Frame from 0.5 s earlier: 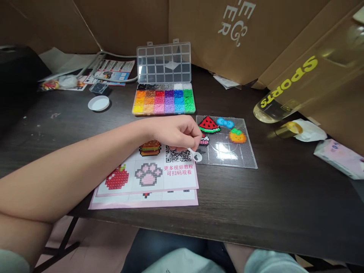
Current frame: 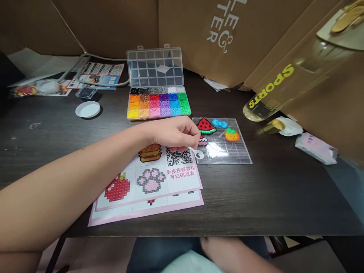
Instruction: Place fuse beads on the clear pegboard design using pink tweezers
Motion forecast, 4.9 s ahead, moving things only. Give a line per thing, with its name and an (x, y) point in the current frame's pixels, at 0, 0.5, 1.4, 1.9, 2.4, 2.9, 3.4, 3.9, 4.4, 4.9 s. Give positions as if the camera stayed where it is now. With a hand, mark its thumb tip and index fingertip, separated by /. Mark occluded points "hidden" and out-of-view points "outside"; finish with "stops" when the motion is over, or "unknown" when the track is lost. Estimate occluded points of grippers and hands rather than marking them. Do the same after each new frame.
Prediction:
pink tweezers: hidden (248, 185) (234, 153) (229, 149) (225, 149) (227, 150) (225, 151) (223, 151) (233, 147) (228, 152)

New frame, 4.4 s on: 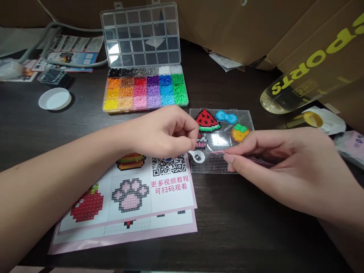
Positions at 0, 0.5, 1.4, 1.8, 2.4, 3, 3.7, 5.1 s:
pink tweezers: (245, 156) (236, 161) (237, 163) (231, 167) (229, 169) (240, 160) (237, 161) (230, 150)
small white plastic spoon: (196, 155) (191, 166) (192, 163) (194, 161) (194, 162) (193, 162) (193, 162) (197, 155)
left hand: (183, 151)/(183, 154) (179, 156)/(181, 164) (182, 153)/(181, 162) (183, 152)/(184, 159) (183, 154)/(183, 159) (182, 155)/(183, 162) (182, 156)/(182, 162) (189, 142)/(183, 150)
right hand: (226, 157)/(226, 165) (222, 162)/(219, 171) (225, 161)/(224, 170) (215, 167)/(216, 177) (212, 169)/(209, 179) (225, 161)/(222, 169) (224, 161)/(219, 169) (216, 157)/(223, 143)

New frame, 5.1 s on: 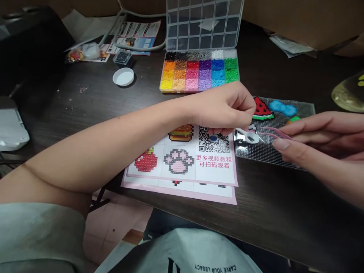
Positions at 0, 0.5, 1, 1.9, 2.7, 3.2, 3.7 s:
pink tweezers: (287, 137) (289, 141) (294, 148) (293, 150) (295, 157) (290, 157) (300, 159)
left hand: (239, 124)/(237, 129) (236, 131)/(236, 133) (232, 136)/(239, 136) (233, 135)/(239, 137) (241, 124)/(242, 124) (242, 123)/(240, 129) (241, 124)/(241, 129)
right hand: (269, 142)/(277, 131) (276, 143)/(281, 132) (271, 147)/(268, 143) (265, 146)/(256, 146) (269, 154)/(257, 156) (275, 158)/(272, 147) (271, 155)/(263, 150)

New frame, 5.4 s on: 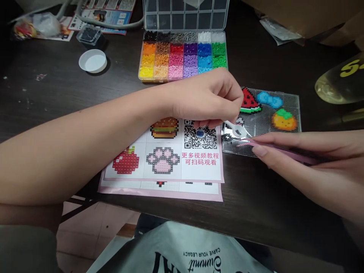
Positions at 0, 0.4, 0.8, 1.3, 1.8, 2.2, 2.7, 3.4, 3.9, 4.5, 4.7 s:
pink tweezers: (279, 150) (281, 152) (282, 153) (285, 155) (274, 149) (270, 149) (271, 150) (271, 151) (275, 153) stops
left hand: (227, 121)/(224, 126) (228, 121)/(223, 124) (228, 120)/(229, 124) (227, 117)/(231, 123) (227, 116)/(233, 122) (231, 118)/(233, 122) (230, 114)/(232, 124) (231, 116)/(233, 125) (229, 120)/(229, 124) stops

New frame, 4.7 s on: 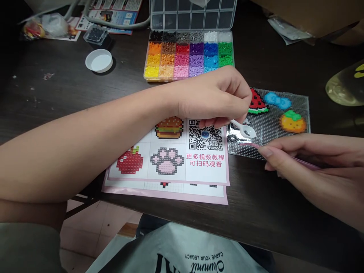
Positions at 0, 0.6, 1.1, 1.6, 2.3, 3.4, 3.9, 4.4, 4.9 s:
pink tweezers: (286, 155) (278, 155) (274, 153) (276, 152) (294, 140) (271, 156) (269, 156) (275, 155) (272, 156)
small white plastic spoon: (243, 130) (245, 128) (243, 127) (242, 128) (242, 132) (235, 141) (235, 142) (236, 141) (232, 143)
left hand: (238, 119)/(236, 125) (236, 119)/(240, 126) (237, 115)/(241, 125) (236, 119)/(238, 126) (233, 122)/(233, 128) (224, 132)/(230, 139) (223, 131)/(230, 140) (224, 132)/(226, 137) (220, 131)/(222, 137)
right hand: (266, 152)/(264, 151) (262, 147)/(259, 162) (263, 146)/(260, 161) (262, 145)/(262, 162) (283, 144)/(282, 153) (259, 154)/(263, 165) (257, 154)/(261, 167) (261, 150)/(269, 165) (258, 149)/(260, 163)

